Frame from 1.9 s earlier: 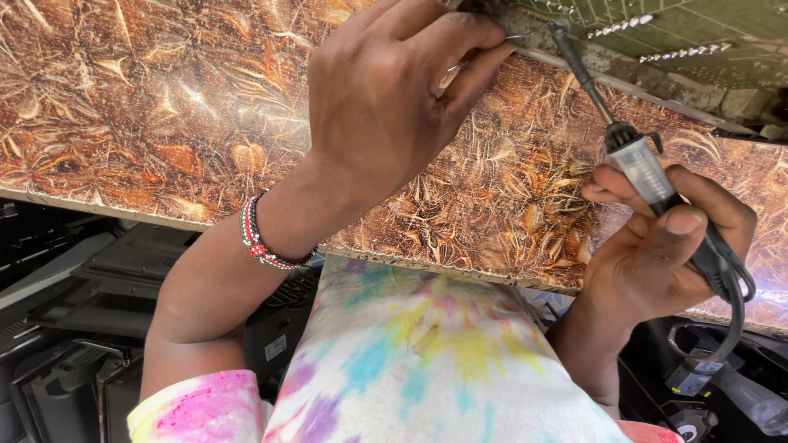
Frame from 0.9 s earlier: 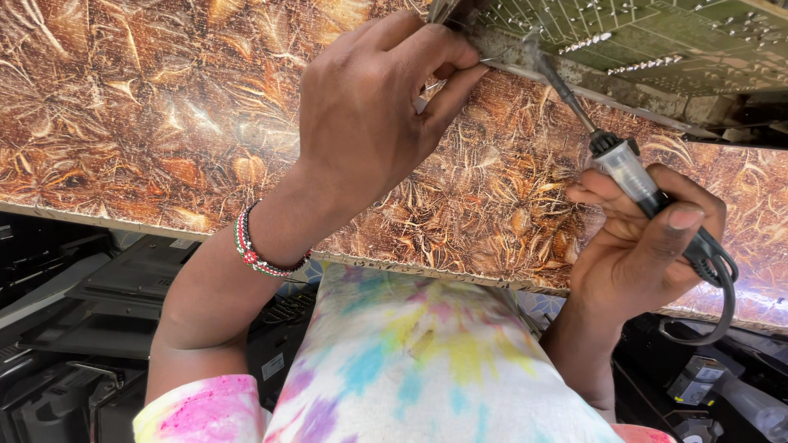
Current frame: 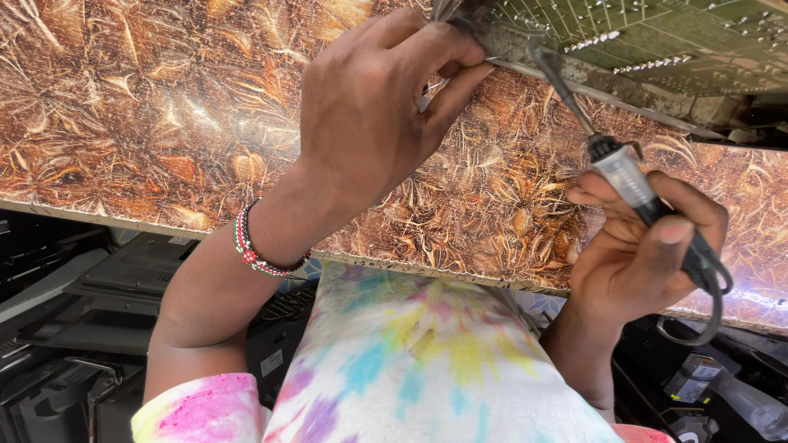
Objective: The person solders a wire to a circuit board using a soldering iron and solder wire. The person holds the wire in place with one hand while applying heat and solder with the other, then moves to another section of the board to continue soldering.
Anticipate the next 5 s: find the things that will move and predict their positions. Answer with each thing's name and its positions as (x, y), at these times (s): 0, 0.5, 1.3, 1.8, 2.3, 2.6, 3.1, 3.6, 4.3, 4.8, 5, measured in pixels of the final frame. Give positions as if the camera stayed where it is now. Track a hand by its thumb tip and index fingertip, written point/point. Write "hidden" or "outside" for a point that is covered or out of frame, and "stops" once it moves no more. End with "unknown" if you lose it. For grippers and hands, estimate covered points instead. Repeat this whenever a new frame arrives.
soldering iron: (623, 176) (601, 173) (591, 173) (593, 178) (585, 170) (583, 172) (583, 172) (590, 177) (591, 175) (576, 170) (575, 170)
thin solder wire: (492, 58) (492, 53) (494, 52) (489, 54) (489, 51) (491, 48) (486, 61) (478, 52) stops
left hand: (488, 63)/(467, 63) (488, 58)/(467, 62) (489, 53)/(467, 61) (479, 59)/(454, 69) (481, 55)/(456, 62) (483, 52)/(462, 63) (474, 74)/(456, 71) (472, 70)/(453, 68) (481, 69)/(459, 72) stops
right hand: (679, 229)/(663, 189) (633, 220)/(637, 191) (587, 228)/(596, 202) (595, 232)/(607, 208) (589, 221)/(596, 197) (586, 220)/(592, 200) (588, 218)/(592, 197) (596, 228)/(605, 203) (596, 228)/(605, 202) (579, 223)/(587, 192) (577, 222)/(585, 193)

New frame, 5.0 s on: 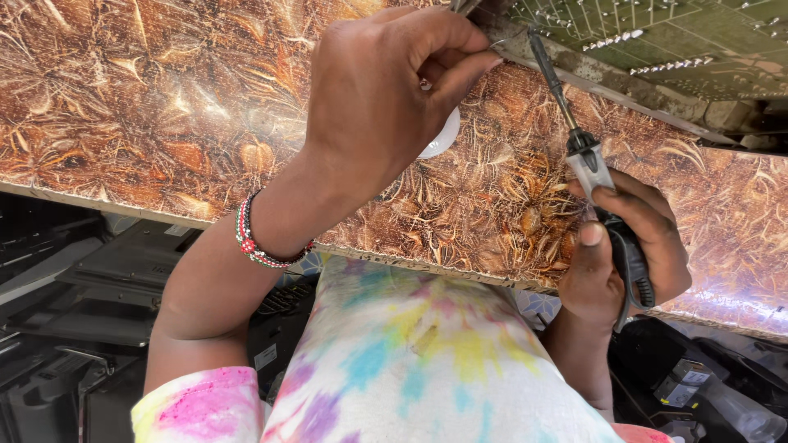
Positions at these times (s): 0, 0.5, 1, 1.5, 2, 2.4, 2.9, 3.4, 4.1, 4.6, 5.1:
soldering iron: (590, 170) (591, 169) (591, 169) (593, 171) (584, 166) (583, 168) (585, 168) (602, 180) (703, 254) (754, 267) (787, 272)
thin solder wire: (497, 43) (501, 43) (501, 42) (497, 43) (500, 40) (502, 38) (501, 46) (487, 50) (497, 5) outside outside
left hand: (497, 59)/(474, 65) (499, 63)/(476, 61) (495, 56)/(474, 65) (464, 61)/(461, 68) (491, 54)/(470, 63) (486, 52)/(474, 59) (494, 63)/(476, 60) (487, 76)/(459, 84) (470, 37)/(462, 44) outside outside
right hand: (590, 221)/(598, 193) (582, 224)/(588, 197) (585, 224)/(594, 197) (593, 228)/(600, 202) (590, 223)/(595, 190) (590, 223)/(595, 191) (591, 224)/(596, 193) (609, 238)/(616, 203) (722, 318)/(718, 286) (779, 339)/(768, 301) outside

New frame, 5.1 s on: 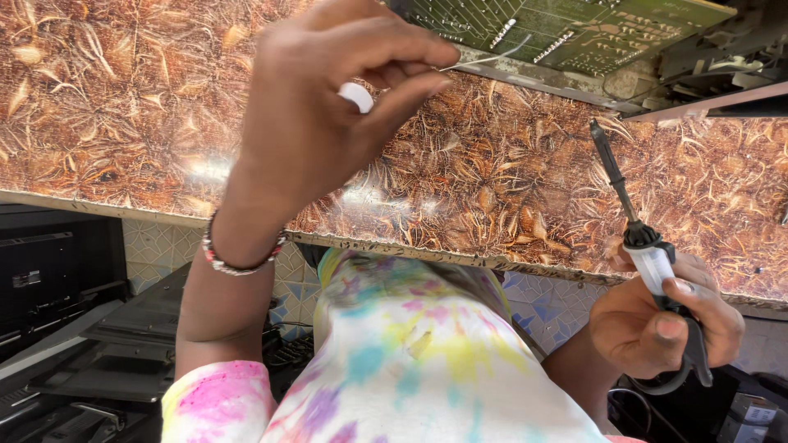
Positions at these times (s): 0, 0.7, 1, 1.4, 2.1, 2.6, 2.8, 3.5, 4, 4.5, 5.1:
soldering iron: (651, 263) (731, 225) (695, 233) (679, 230) (634, 216) (628, 220) (628, 215) stops
thin solder wire: (489, 59) (541, 92) (558, 101) (571, 74) (555, 91) (555, 98) (555, 98) (549, 102) (549, 97) stops
left hand: (455, 78)/(452, 58) (504, 93)/(501, 89) (516, 102)/(516, 83) (537, 79)/(517, 68) (524, 100)/(508, 98) (523, 109)/(509, 102) (524, 104)/(511, 101) (523, 102)/(499, 115) (521, 103)/(505, 100) stops
right hand: (679, 325)/(677, 292) (767, 270)/(772, 243) (732, 277)/(727, 252) (719, 274)/(713, 244) (661, 252)/(662, 227) (648, 255)/(655, 236) (641, 250)/(654, 232) stops

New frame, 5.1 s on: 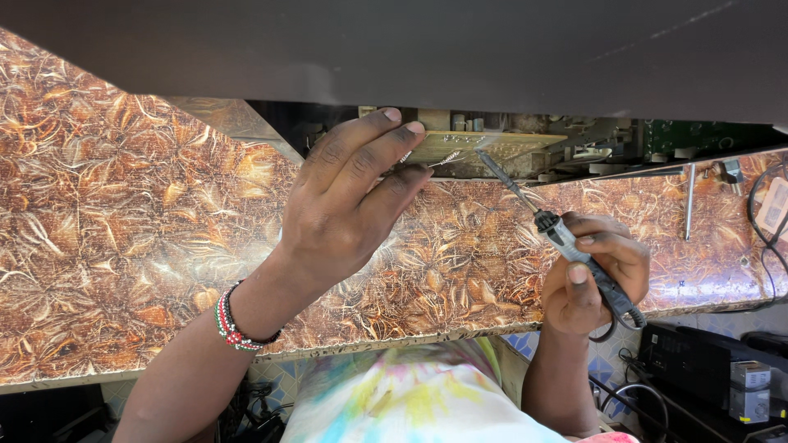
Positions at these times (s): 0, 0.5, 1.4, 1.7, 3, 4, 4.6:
soldering iron: (559, 237) (577, 243) (583, 244) (583, 243) (583, 242) (578, 245) (584, 250)
thin solder wire: (446, 161) (461, 170) (474, 157) (474, 156) (475, 154) (474, 152) (475, 158)
left hand: (427, 169)/(412, 169) (441, 174)/(423, 173) (453, 159)/(439, 158) (452, 156)/(437, 161) (451, 153)/(440, 155) (451, 153)/(442, 154) (452, 160)/(434, 162)
right hand: (578, 266)/(587, 248) (601, 269)/(607, 252) (599, 271)/(612, 259) (604, 271)/(611, 258) (604, 269)/(614, 255) (601, 272)/(610, 260) (608, 281)/(617, 266)

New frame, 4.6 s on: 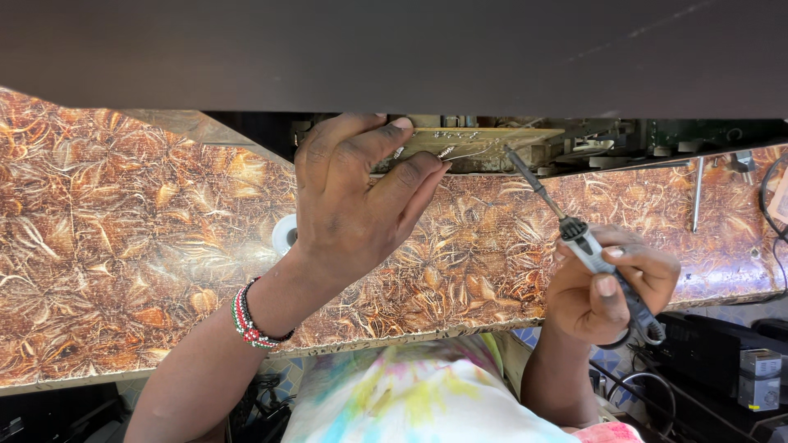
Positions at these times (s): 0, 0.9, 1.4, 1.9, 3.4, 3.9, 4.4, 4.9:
soldering iron: (585, 246) (581, 246) (585, 242) (586, 239) (587, 227) stops
left hand: (444, 157)/(425, 159) (444, 158)/(430, 156) (448, 150)/(439, 152) (447, 142)/(441, 145) (443, 161)/(426, 167) (442, 156)/(422, 168) (441, 158)/(419, 168) (434, 160)/(412, 173)
right hand: (610, 278)/(619, 263) (597, 277)/(613, 262) (607, 271)/(618, 256) (607, 269)/(617, 251) (609, 254)/(614, 234) stops

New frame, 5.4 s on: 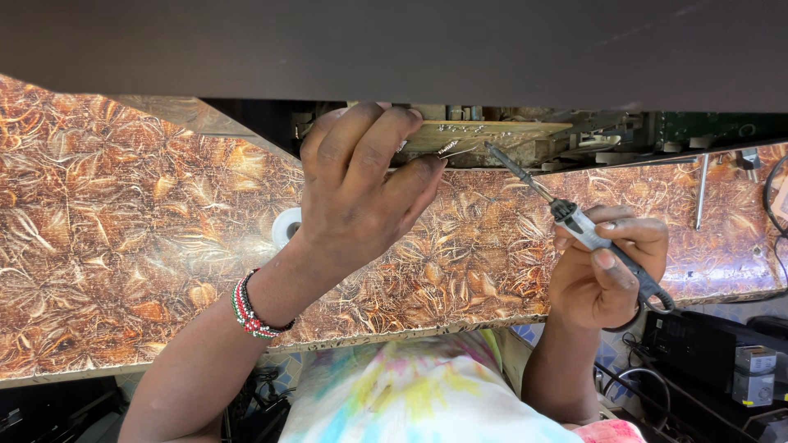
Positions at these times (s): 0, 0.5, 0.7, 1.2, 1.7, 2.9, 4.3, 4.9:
soldering iron: (579, 226) (577, 224) (577, 224) (571, 232) (575, 229) (583, 228) (595, 233) (585, 229)
left hand: (438, 153)/(417, 167) (438, 145)/(417, 162) (438, 144)/(418, 163) (438, 138)/(422, 154) (440, 138)/(421, 156) (443, 143)/(437, 151) (446, 145)/(421, 162) (457, 149)/(440, 153)
right hand: (602, 254)/(607, 238) (602, 251)/(606, 233) (602, 250)/(608, 232) (592, 264)/(599, 249) (598, 258)/(603, 244) (611, 253)/(613, 234) (621, 263)/(629, 247) (613, 256)/(618, 239)

